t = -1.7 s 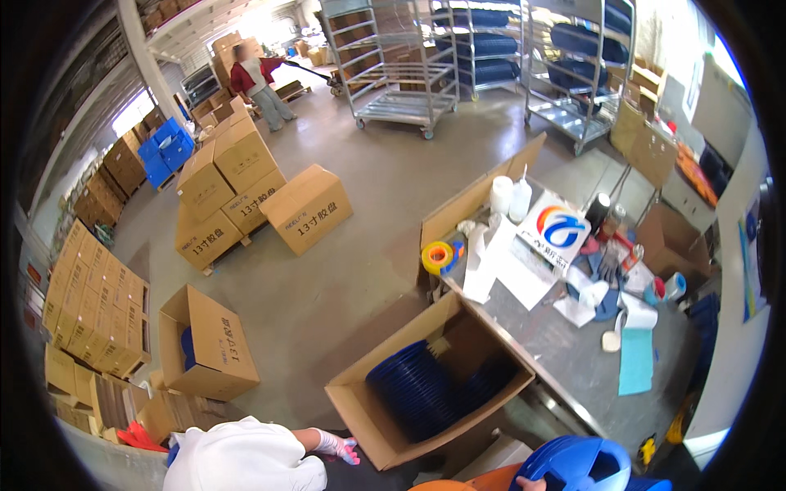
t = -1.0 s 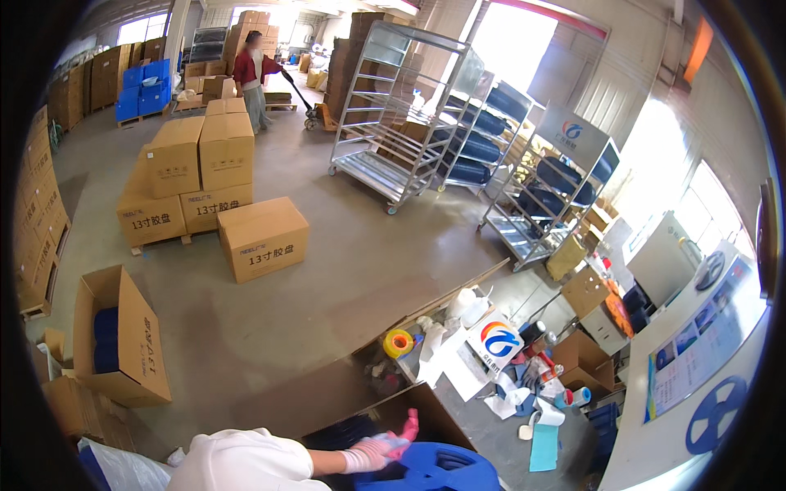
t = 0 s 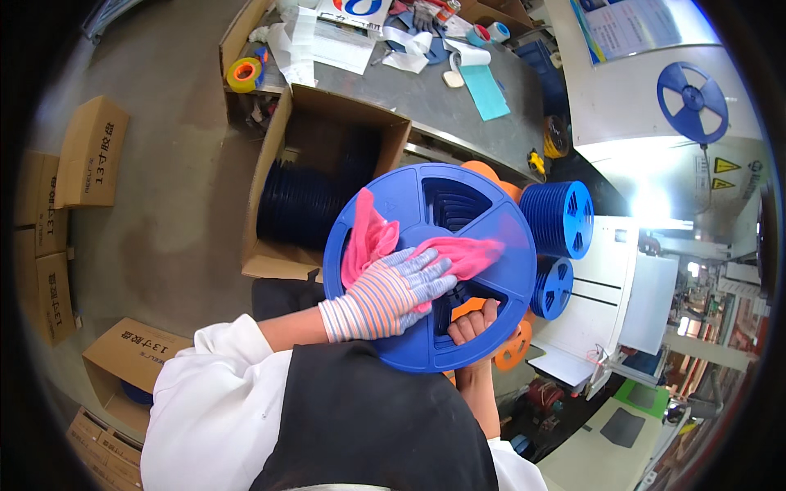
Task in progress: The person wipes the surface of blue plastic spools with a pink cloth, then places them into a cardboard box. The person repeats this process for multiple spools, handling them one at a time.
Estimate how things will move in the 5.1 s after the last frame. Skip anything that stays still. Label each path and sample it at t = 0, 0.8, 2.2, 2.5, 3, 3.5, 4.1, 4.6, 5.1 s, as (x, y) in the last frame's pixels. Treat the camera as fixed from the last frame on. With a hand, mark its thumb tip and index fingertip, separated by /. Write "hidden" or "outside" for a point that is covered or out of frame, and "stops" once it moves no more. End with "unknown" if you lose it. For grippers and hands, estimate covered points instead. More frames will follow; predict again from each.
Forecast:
pink cloth: (399, 249) (400, 255) (298, 318) (299, 325) (302, 324) (275, 275) (321, 236) (310, 231) (326, 222)
stack of blue plastic spools: (430, 268) (445, 286) (468, 304) (466, 306) (463, 307) (468, 308) (474, 315) (480, 304) (460, 296)
blue plastic spool: (427, 260) (441, 280) (378, 219) (386, 233) (391, 236) (301, 194) (333, 171) hidden hidden
blue plastic spool: hidden hidden (456, 298) (456, 300) (455, 300) (461, 298) (469, 305) (480, 301) (455, 293)
left hand: (417, 290)/(438, 260) (393, 288)/(417, 271) (294, 269)/(305, 261) (296, 277)/(308, 270) (303, 278)/(317, 271) (275, 229)/(279, 224) (324, 202)/(322, 200) (314, 211)/(310, 192) (330, 215)/(328, 189)
right hand: (522, 327)/(489, 325) (523, 341)/(492, 341) (516, 329)/(497, 320) (508, 342)/(493, 333) (500, 342)/(488, 325) (496, 340)/(491, 324) (499, 359)/(495, 345) (531, 376)/(519, 363) (518, 367)/(504, 356)

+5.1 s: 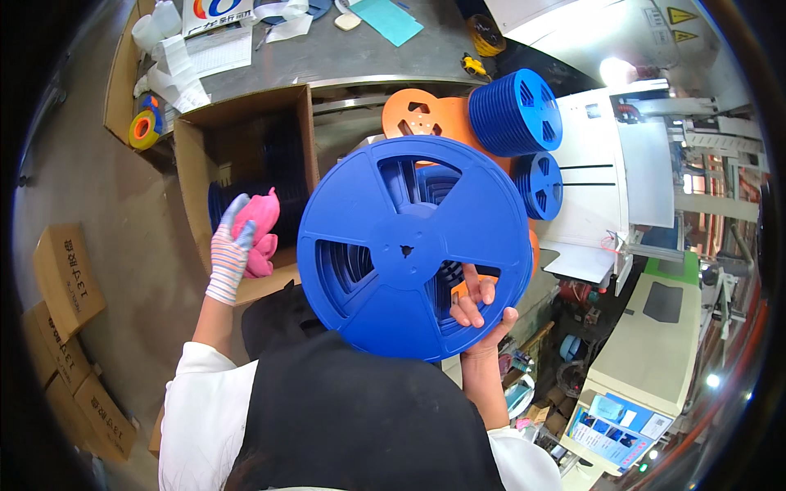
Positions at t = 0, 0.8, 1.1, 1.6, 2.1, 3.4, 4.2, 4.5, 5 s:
pink cloth: (258, 231) (285, 200) (358, 186) (355, 237) (295, 229) (254, 288) (256, 342) (270, 326) (272, 242)
stack of blue plastic spools: (415, 252) (412, 251) (390, 251) (392, 248) (391, 257) (434, 270) (425, 258) (426, 261) (442, 266)
blue plastic spool: (408, 250) (394, 249) (375, 247) (383, 244) (376, 256) (391, 251) (307, 213) (270, 202) (250, 178)
blue plastic spool: hidden hidden hidden hidden hidden hidden (416, 252) (415, 255) (432, 257)
left hand: (257, 223)/(246, 199) (328, 213)/(320, 172) (453, 232)/(487, 197) (390, 282)/(418, 259) (334, 206)/(342, 200) (293, 299)/(301, 289) (243, 295)/(258, 288) (244, 276)/(251, 270) (254, 211)/(254, 211)
right hand: (511, 310)/(491, 301) (502, 313)/(477, 300) (483, 321)/(451, 296) (492, 322)/(468, 311) (490, 319)/(466, 310) (507, 273)/(477, 267) (491, 282)/(470, 281) (495, 284)/(475, 283) (501, 296)/(485, 291)

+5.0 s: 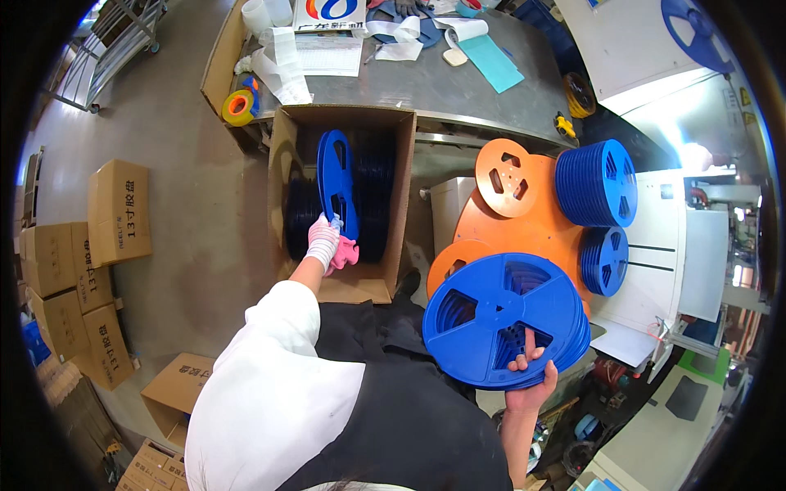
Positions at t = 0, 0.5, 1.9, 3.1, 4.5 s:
pink cloth: (344, 253) (347, 251) (340, 270) (323, 332) (330, 253)
stack of blue plastic spools: (506, 320) (511, 316) (495, 319) (487, 307) (505, 300)
blue plastic spool: (500, 311) (505, 309) (470, 292) (407, 236) hidden
blue plastic spool: hidden hidden hidden (482, 302) (507, 290)
left hand: (334, 219)/(334, 219) (344, 225)/(337, 208) (376, 292)/(386, 280) (331, 294)/(342, 287) (352, 243)/(343, 211)
right hand: (552, 361)/(538, 353) (556, 374)/(541, 368) (568, 330)/(539, 317) (547, 341)/(528, 337) (577, 362)/(557, 362)

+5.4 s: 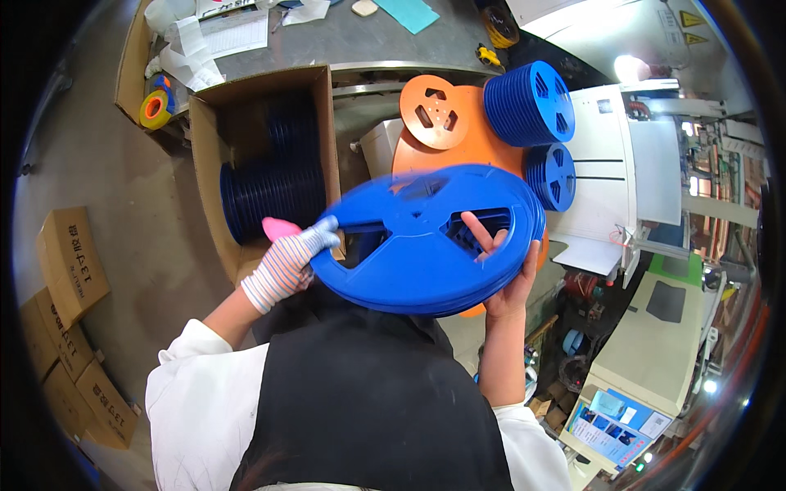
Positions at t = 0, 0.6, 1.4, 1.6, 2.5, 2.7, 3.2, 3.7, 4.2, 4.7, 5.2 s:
pink cloth: (282, 232) (287, 299) (343, 266) (362, 279) (416, 301) (425, 184) (390, 204) (394, 205) (373, 219) (375, 241) (364, 234)
stack of blue plastic spools: (442, 249) (463, 245) (449, 235) (427, 225) (411, 224) (401, 233) (403, 246) (401, 258) (401, 258) (417, 268) (417, 262)
blue plastic spool: (420, 231) (365, 184) (467, 206) (456, 210) (435, 223) (422, 227) (428, 240) (425, 249) (425, 251) (445, 267) (436, 259)
left hand: (323, 251)/(330, 235) (294, 264)/(302, 259) (420, 291)/(428, 279) (452, 338)/(464, 323) (456, 235)/(468, 200) (499, 228)/(501, 170) (416, 269)/(468, 244) (425, 258)/(473, 228) (420, 265)/(462, 237) (397, 276)/(416, 250) (426, 274)/(455, 251)
right hand: (535, 238)/(503, 242) (513, 246)/(491, 245) (447, 246)/(444, 219) (453, 265)/(433, 227) (462, 272)/(414, 245) (451, 274)/(405, 250) (440, 283)/(398, 273) (434, 296)/(397, 291) (444, 295)/(407, 279) (478, 299)/(417, 267) (472, 285)/(422, 267)

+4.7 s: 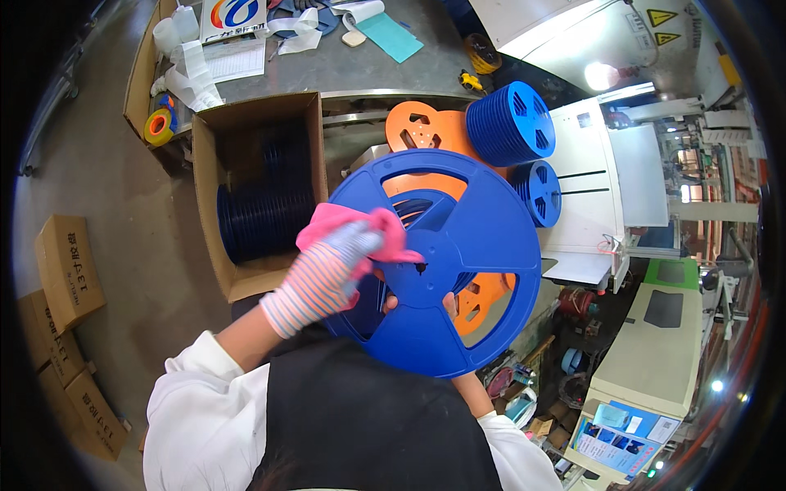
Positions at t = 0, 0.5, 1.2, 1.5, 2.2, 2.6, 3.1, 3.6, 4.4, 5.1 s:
pink cloth: (354, 237) (345, 233) (291, 279) (274, 272) (324, 291) (325, 289) (267, 262) (276, 226) (287, 292) (279, 170)
stack of blue plastic spools: (395, 268) (396, 262) (401, 261) (410, 255) (461, 212) (451, 200) (435, 210) (439, 229) (442, 215) (429, 199)
blue plastic spool: (422, 265) (414, 259) (448, 231) (445, 214) (336, 158) (317, 162) (260, 159) (252, 170) hidden hidden
blue plastic spool: hidden hidden hidden hidden (448, 211) (438, 198) (424, 205) (427, 225) (440, 209) (430, 196)
left hand: (374, 270)/(391, 245) (403, 271)/(429, 247) (285, 261)/(287, 219) (346, 323)/(367, 260) (287, 245)/(296, 232) (284, 251)/(299, 240) (231, 227)/(238, 221) (256, 202)/(250, 194) (291, 281)/(281, 272) (274, 178)/(272, 166)
right hand: (454, 293)/(397, 268) (450, 283)/(402, 268) (476, 261)/(415, 227) (466, 246)/(413, 217) (484, 216)/(479, 204) (487, 191)/(470, 193) (492, 212)/(470, 213) (492, 245)/(472, 240) (525, 244)/(504, 238) (525, 243)/(501, 237)

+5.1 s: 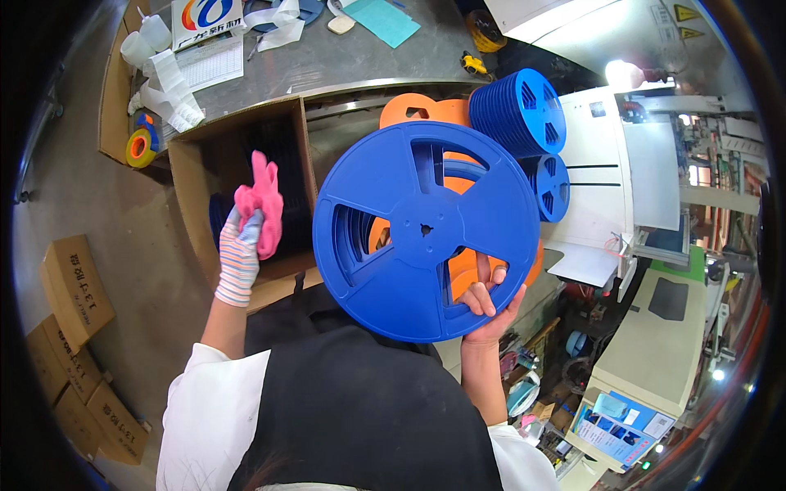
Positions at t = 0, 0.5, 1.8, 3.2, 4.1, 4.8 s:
pink cloth: (262, 204) (373, 285) (245, 217) (282, 321) (323, 321) (290, 290)
stack of blue plastic spools: (425, 233) (401, 269) (411, 251) (447, 251) (428, 255) (426, 251)
blue plastic spool: (426, 230) (399, 263) (418, 257) (349, 205) (265, 206) (256, 186)
left hand: (257, 215)/(253, 199) (360, 327)/(384, 311) (233, 208)/(241, 178) (275, 286)/(291, 275) (326, 288)/(312, 271) (265, 254)/(257, 248)
right hand: (527, 284)/(501, 278) (503, 296)/(476, 297) (517, 305)/(490, 308) (520, 273)/(491, 264) (505, 269)/(476, 261) (504, 261)/(477, 256)

